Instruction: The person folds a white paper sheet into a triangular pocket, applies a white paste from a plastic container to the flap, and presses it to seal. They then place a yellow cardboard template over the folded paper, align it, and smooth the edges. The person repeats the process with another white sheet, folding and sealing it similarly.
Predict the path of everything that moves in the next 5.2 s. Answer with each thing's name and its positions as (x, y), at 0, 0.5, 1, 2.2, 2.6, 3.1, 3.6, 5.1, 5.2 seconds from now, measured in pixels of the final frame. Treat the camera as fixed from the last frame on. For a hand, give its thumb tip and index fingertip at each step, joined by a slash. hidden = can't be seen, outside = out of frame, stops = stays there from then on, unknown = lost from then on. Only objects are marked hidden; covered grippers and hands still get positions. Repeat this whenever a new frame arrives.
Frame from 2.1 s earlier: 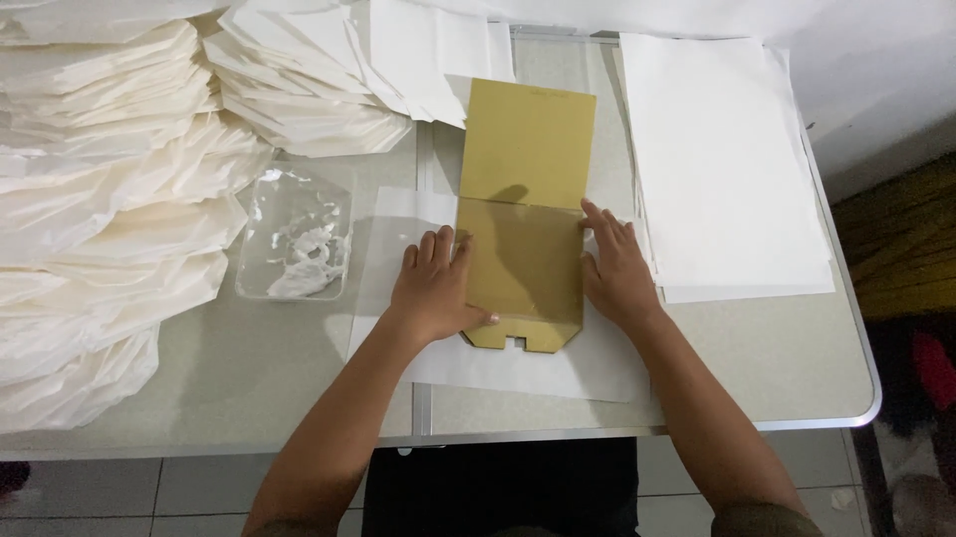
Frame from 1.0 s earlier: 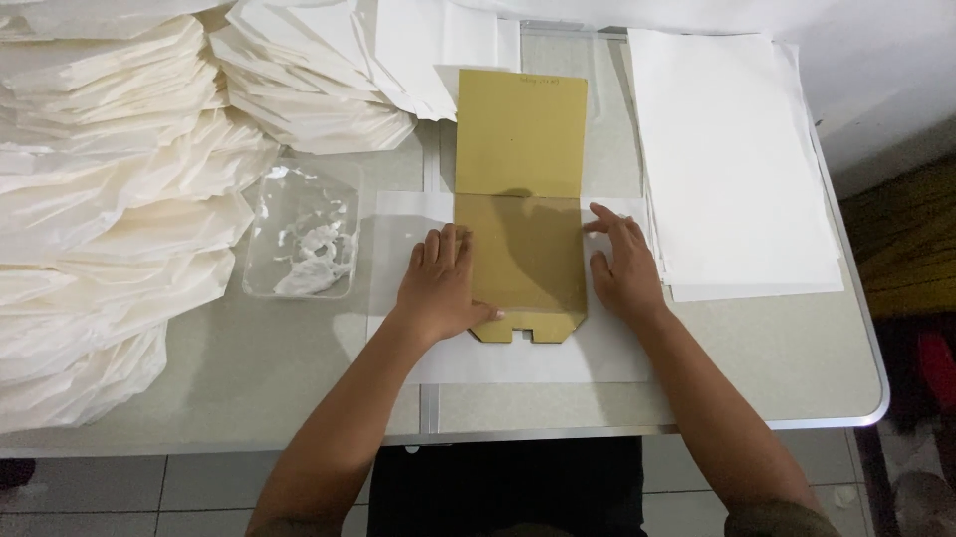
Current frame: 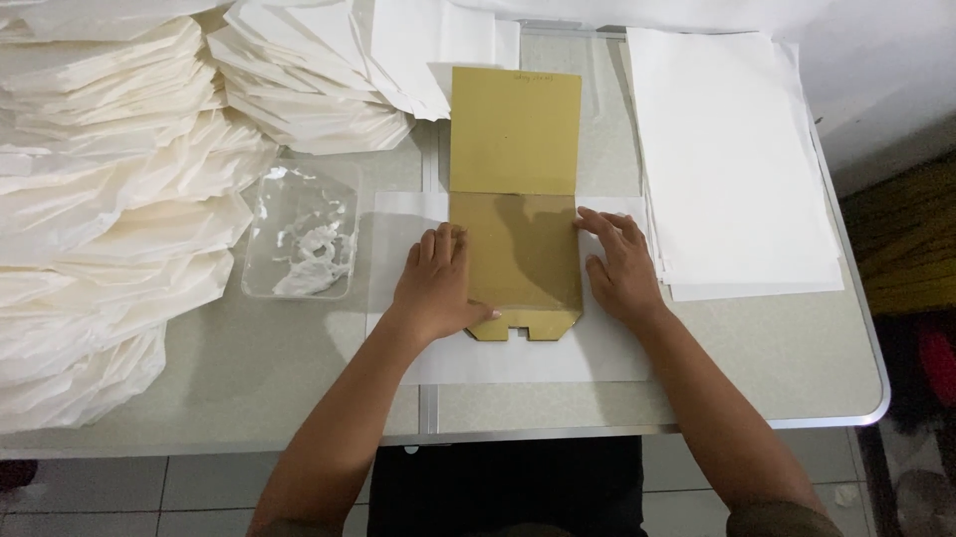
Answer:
right hand: (599, 259)/(581, 211) (600, 259)/(578, 213) (596, 262)/(573, 218) (593, 255)/(578, 205) (594, 249)/(573, 207) (589, 251)/(583, 208) (567, 244)/(578, 201) (575, 250)/(586, 246) (574, 250)/(586, 246)

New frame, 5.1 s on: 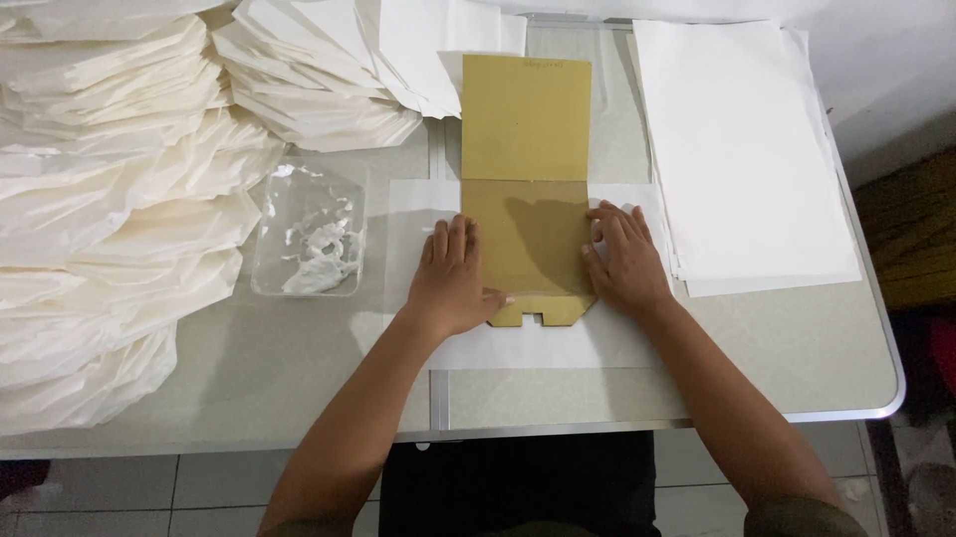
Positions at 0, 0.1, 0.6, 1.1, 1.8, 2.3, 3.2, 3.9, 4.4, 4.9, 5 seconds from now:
left hand: (507, 299)/(473, 230) (506, 298)/(472, 228) (507, 298)/(473, 229) (506, 299)/(471, 227) (506, 299)/(471, 227) (506, 299)/(471, 228) (495, 290)/(470, 227) (457, 246)/(442, 194) (476, 261)/(489, 189) (464, 260)/(461, 208) (467, 257)/(469, 209)
right hand: (584, 245)/(596, 241) (583, 245)/(595, 241) (581, 249)/(583, 228) (573, 255)/(567, 208) stops

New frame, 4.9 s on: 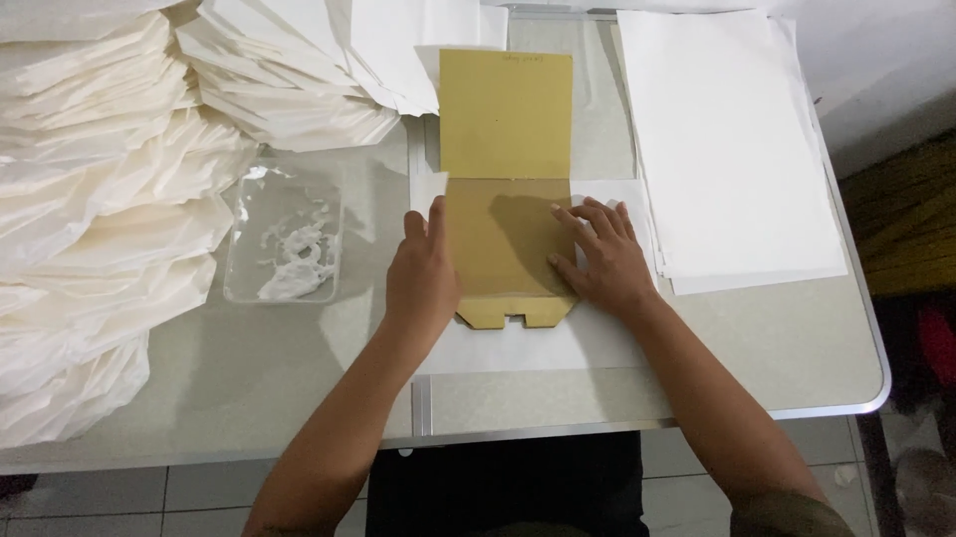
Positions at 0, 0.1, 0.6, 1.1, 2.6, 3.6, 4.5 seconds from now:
white paper sheet: (523, 345) (524, 344) (514, 337) (518, 337) (515, 321) stops
left hand: (444, 262)/(440, 209) (447, 259)/(449, 210) (524, 260)/(541, 233) (529, 272)/(545, 234) (518, 278)/(499, 227) (524, 280)/(505, 227) (522, 282)/(507, 229)
right hand: (554, 256)/(552, 207) (555, 257)/(552, 209) (560, 255)/(553, 212) (590, 270)/(556, 217) (588, 278)/(550, 226) stops

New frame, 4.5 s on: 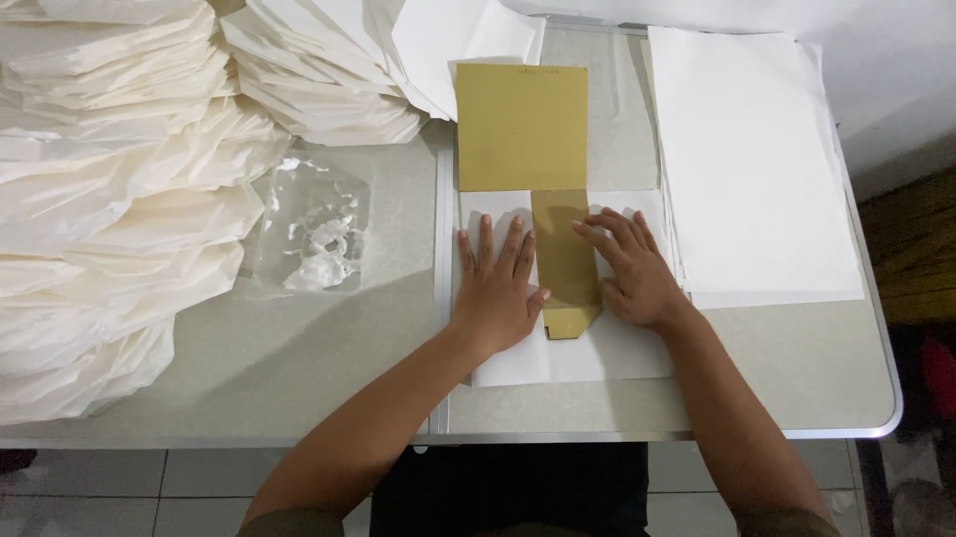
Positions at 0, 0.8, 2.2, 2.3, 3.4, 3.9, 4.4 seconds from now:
yellow cardboard template: (529, 173) (523, 159) (520, 157) (521, 158) (533, 158) stops
white paper sheet: (538, 331) (538, 328) (520, 252) (521, 253) (529, 281) (528, 290) (522, 234)
left hand: (544, 288)/(531, 235) (543, 289)/(532, 234) (578, 347)/(544, 278) (577, 349)/(545, 279) (579, 420)/(557, 319) (506, 261)/(503, 225) (566, 307)/(543, 256)
right hand: (611, 289)/(574, 226) (560, 253)/(526, 201) (553, 243)/(524, 199) (552, 242)/(524, 200) (552, 237)/(531, 197) (551, 231)/(528, 201) (554, 241)/(529, 198)

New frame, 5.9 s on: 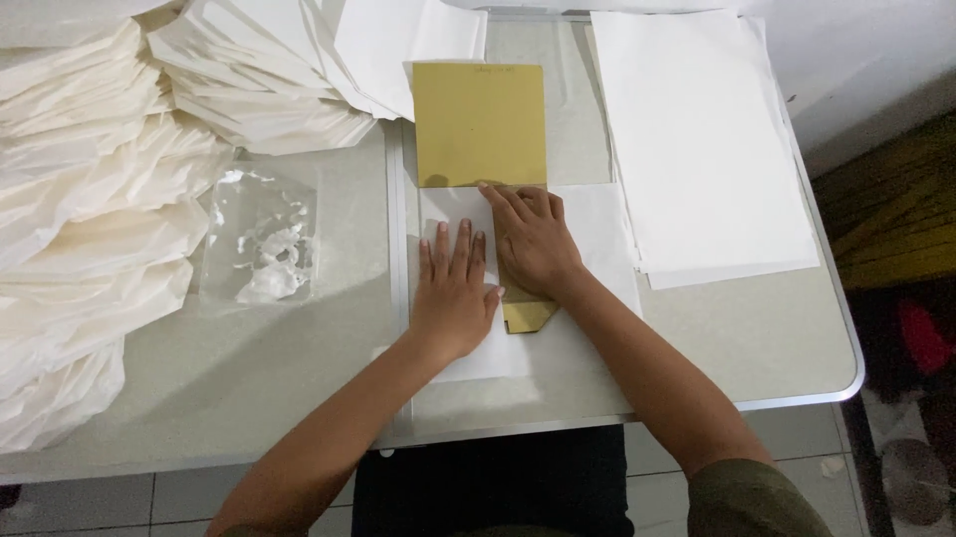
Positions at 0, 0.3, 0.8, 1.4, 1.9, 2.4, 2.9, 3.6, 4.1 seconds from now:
yellow cardboard template: (482, 149) (473, 149) (399, 169) stops
white paper sheet: (493, 277) (496, 285) (497, 287) (567, 284) (565, 279) (561, 283) (500, 269) stops
right hand: (506, 231)/(482, 189) (507, 232)/(485, 190) (573, 242)/(596, 171) (586, 303)/(650, 233) (609, 280)/(665, 221) (576, 266)/(593, 183) (504, 280)/(494, 211) (501, 277)/(491, 216) (496, 282)/(489, 218)

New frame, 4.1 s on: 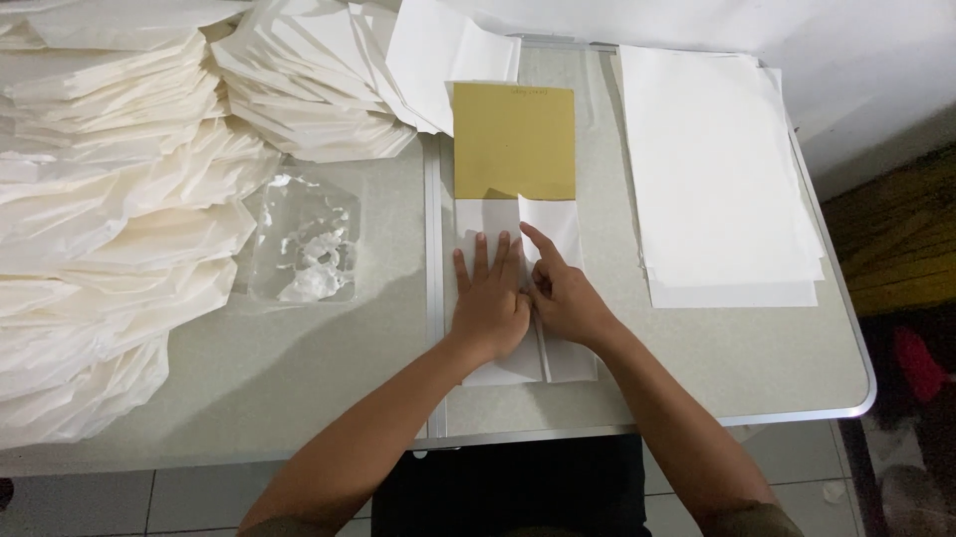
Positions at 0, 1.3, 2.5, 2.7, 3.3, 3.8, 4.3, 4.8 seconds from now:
left hand: (516, 294)/(517, 244) (528, 292)/(523, 246) (535, 304)/(530, 255) (536, 303)/(529, 255) (537, 301)/(532, 253) (533, 303)/(530, 257) stops
right hand: (530, 291)/(524, 229) (542, 309)/(534, 237) (585, 343)/(571, 284) (594, 354)/(579, 295) (599, 339)/(587, 291) (550, 265)/(537, 216) (520, 206)/(505, 164) (518, 221)/(502, 180)

